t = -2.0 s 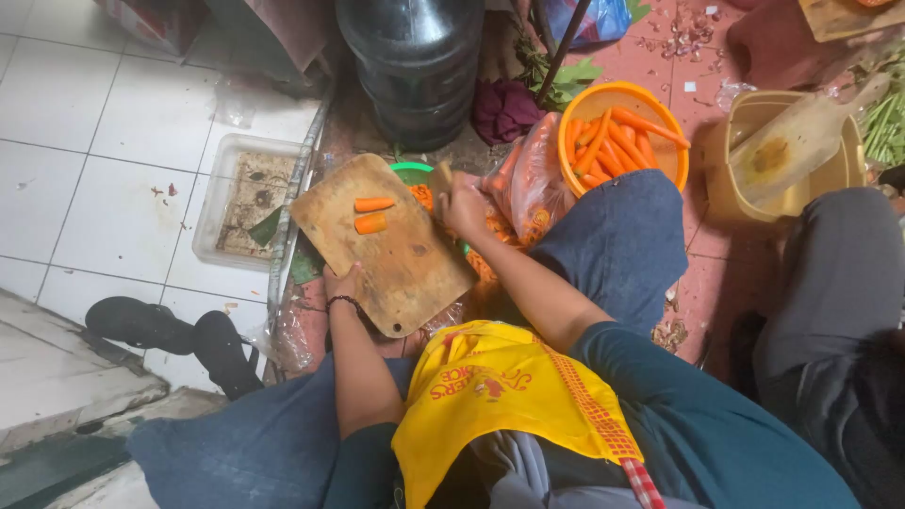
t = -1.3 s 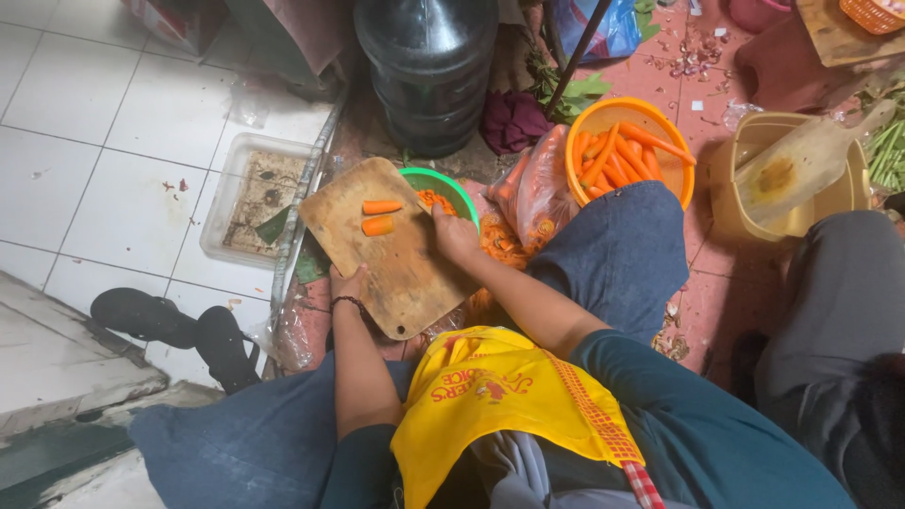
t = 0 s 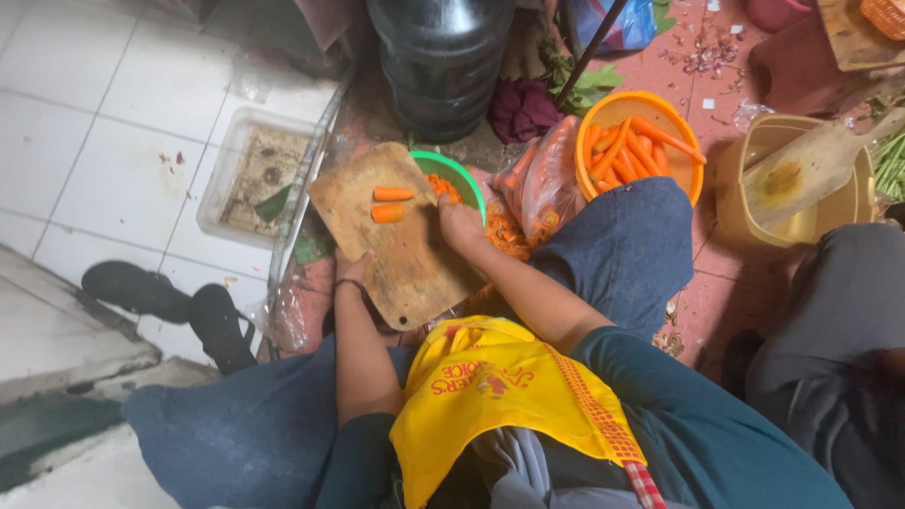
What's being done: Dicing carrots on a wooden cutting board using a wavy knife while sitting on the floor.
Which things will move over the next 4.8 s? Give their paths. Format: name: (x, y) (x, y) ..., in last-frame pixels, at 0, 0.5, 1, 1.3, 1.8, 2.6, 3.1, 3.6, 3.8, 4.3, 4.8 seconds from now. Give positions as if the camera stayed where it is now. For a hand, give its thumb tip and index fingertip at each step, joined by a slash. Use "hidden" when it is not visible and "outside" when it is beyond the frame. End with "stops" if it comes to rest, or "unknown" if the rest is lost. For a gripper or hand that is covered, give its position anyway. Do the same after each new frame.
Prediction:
wavy knife with wooden handle: (433, 206) (436, 204) (425, 215) (418, 218) (420, 225) (416, 225) (441, 207) (429, 213) stops
blunt carrot piece: (387, 212) (382, 216) (411, 229) (408, 231) (410, 232) (416, 232) (420, 231) (418, 226) (418, 226) (416, 227) (423, 229)
left hand: (373, 249)/(347, 236) (395, 236)/(388, 214) (421, 234)/(408, 221) (420, 235)/(410, 225) (420, 241)/(412, 231) (420, 239)/(414, 234) (432, 242)/(416, 216) (430, 240)/(420, 223) (428, 239)/(421, 224) (422, 242)/(419, 219) (429, 240)/(426, 228)
right hand: (450, 212)/(448, 206) (447, 211)/(450, 204) (426, 220)/(435, 211) (422, 223)/(428, 213) (426, 234)/(428, 224) (420, 234)/(424, 221) (445, 214)/(450, 202) (443, 216)/(441, 209) (442, 217)/(440, 208) stops

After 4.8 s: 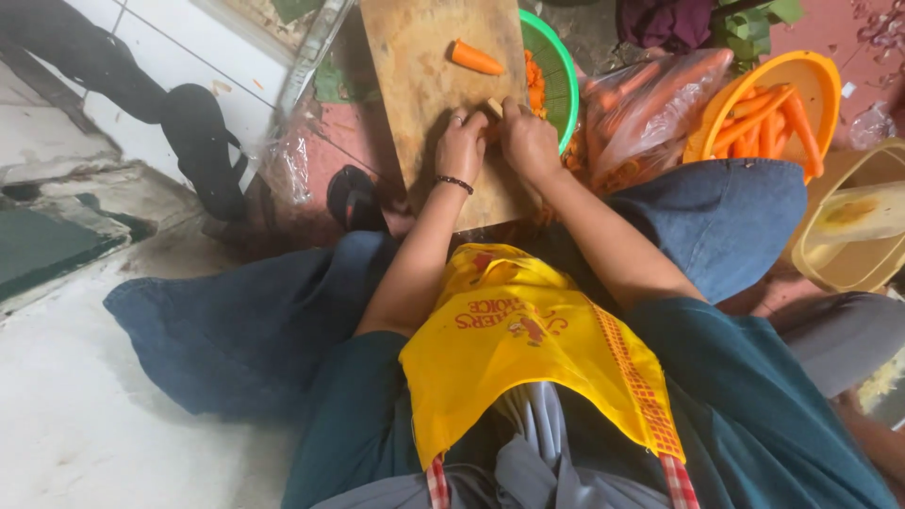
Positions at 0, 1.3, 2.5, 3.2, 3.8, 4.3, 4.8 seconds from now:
wavy knife with wooden handle: (496, 109) (483, 110) (544, 107) (489, 100) (479, 96) stops
tapered carrot piece: (477, 58) (477, 58) (458, 40) (478, 119) (476, 122) (472, 120) (471, 134)
left hand: (480, 139)/(484, 123) (470, 124)/(471, 119) (460, 58)/(455, 55) (468, 114)/(462, 85) (465, 115)/(463, 102) (472, 114)/(465, 101) (461, 121)/(458, 111)
right hand: (506, 121)/(510, 112) (489, 124)/(497, 115) (544, 119)/(560, 105) (493, 113)/(503, 103) (483, 117)/(497, 103) (478, 123)/(495, 111) (484, 116)/(497, 110)

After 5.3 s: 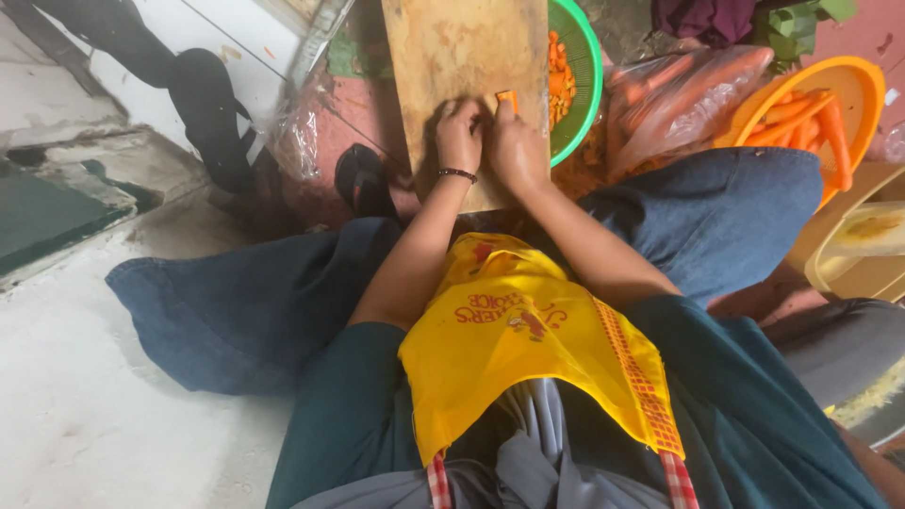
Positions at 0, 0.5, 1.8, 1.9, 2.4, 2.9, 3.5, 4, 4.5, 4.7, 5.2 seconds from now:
wavy knife with wooden handle: (491, 106) (539, 88) (493, 116) (495, 115) (532, 98) (511, 106) (506, 106) (509, 110) (500, 118) (499, 111) (486, 123)
tapered carrot piece: (482, 127) (491, 114) (472, 124) (477, 128) (494, 127) (490, 132) (493, 129) (497, 138) (483, 144) (484, 141) (472, 150)
left hand: (478, 123)/(480, 109) (494, 128)/(483, 95) (475, 123)/(476, 115) (480, 127)/(476, 109) (484, 145)/(477, 99) (487, 146)/(484, 114) (485, 139)/(489, 108) (480, 146)/(491, 120) (475, 150)/(486, 127) (474, 149)/(489, 121) (469, 143)/(474, 130)
right hand: (491, 127)/(503, 120) (536, 102)/(552, 88) (488, 131)/(504, 126) (496, 129)/(514, 116) (535, 112)/(545, 109) (516, 116)/(524, 109) (516, 121)/(523, 114) (524, 126)/(529, 118) (514, 137)/(519, 125) (508, 133)/(514, 125) (496, 140)/(503, 126)

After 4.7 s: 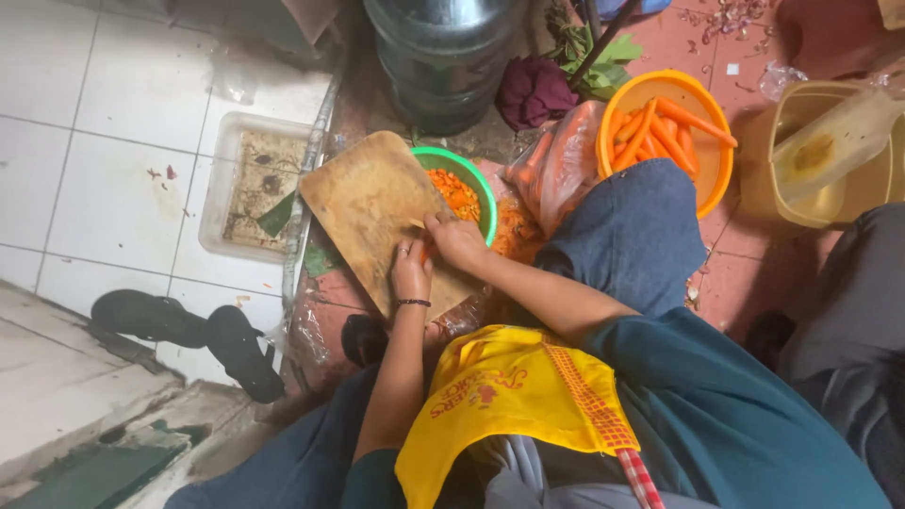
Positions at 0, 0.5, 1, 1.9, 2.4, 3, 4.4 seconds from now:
wavy knife with wooden handle: (419, 226) (415, 238) (414, 233) (410, 225) (406, 230) (406, 225) (402, 239)
tapered carrot piece: (423, 250) (423, 261) (417, 256) (412, 250) (413, 248) (409, 247) (427, 222)
left hand: (427, 259)/(423, 236) (424, 257)/(421, 247) (421, 259)/(419, 246) (416, 251)/(415, 239) (419, 252)/(414, 235) (412, 246)/(409, 239) (408, 253)/(408, 248)
right hand: (435, 235)/(436, 228) (429, 245)/(428, 233) (431, 240)/(432, 233) (430, 231)/(432, 226) (423, 236)/(424, 230) (422, 234)/(423, 227) (416, 244)/(418, 238)

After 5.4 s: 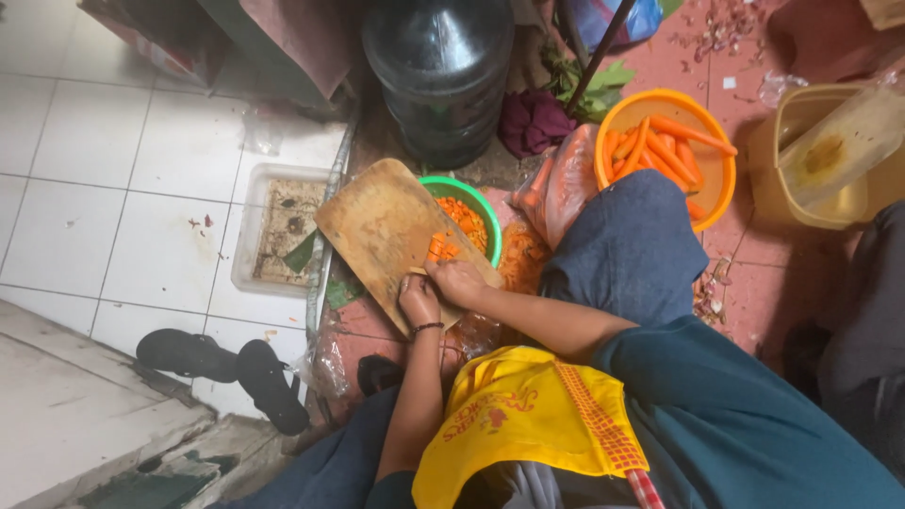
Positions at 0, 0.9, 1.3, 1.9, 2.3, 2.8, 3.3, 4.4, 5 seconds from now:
wooden cutting board: (406, 249) (406, 249) (384, 235) (363, 260) (359, 260) (366, 263) (388, 246) (423, 244) (397, 248)
wavy knife with wooden handle: (419, 271) (410, 261) (401, 254) (438, 214) (426, 225) (433, 236) (444, 230) (441, 241) (446, 241)
tapered carrot piece: (440, 250) (431, 237) (423, 231) hidden hidden hidden hidden hidden hidden
left hand: (426, 281)/(425, 275) (415, 267)/(413, 265) (399, 273)/(351, 277) (368, 312)/(356, 307) (367, 316)/(350, 313) (361, 316)/(345, 321) (378, 301)/(361, 295) (416, 278)/(398, 270) (445, 262)/(426, 245)
right hand: (432, 276)/(437, 268) (424, 268)/(427, 261) (412, 264)/(414, 252) (443, 221)/(448, 215) (430, 229)/(438, 221) (451, 239)/(439, 227) (444, 246)/(440, 233) (445, 245)/(447, 231) (455, 249)/(459, 238)

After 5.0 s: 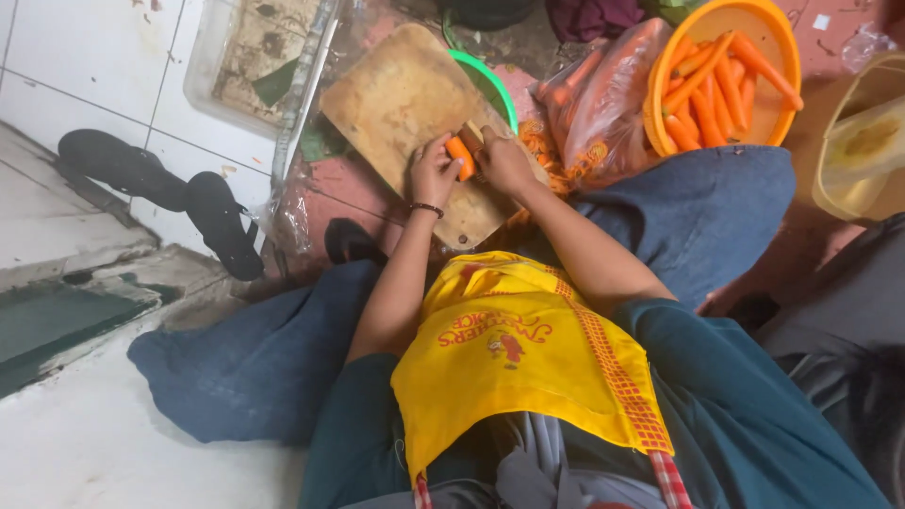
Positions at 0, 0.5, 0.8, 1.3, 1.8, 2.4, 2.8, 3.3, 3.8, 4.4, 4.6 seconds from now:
left hand: (462, 163)/(447, 136) (468, 171)/(441, 139) (462, 174)/(460, 147) (464, 158)/(443, 137) (470, 157)/(458, 145) (467, 162)/(462, 150) (466, 154)/(459, 147) (455, 159)/(446, 144) (462, 153)/(454, 151) (469, 155)/(457, 142) (467, 153)/(460, 145)
right hand: (480, 152)/(488, 140) (483, 156)/(491, 141) (492, 144)/(500, 132) (486, 161)/(491, 147) (476, 150)/(489, 140) (478, 155)/(482, 140) (481, 167)/(483, 149) (485, 141)/(494, 123) (479, 150)/(487, 135) (478, 145)/(483, 128) (475, 145)/(478, 125)

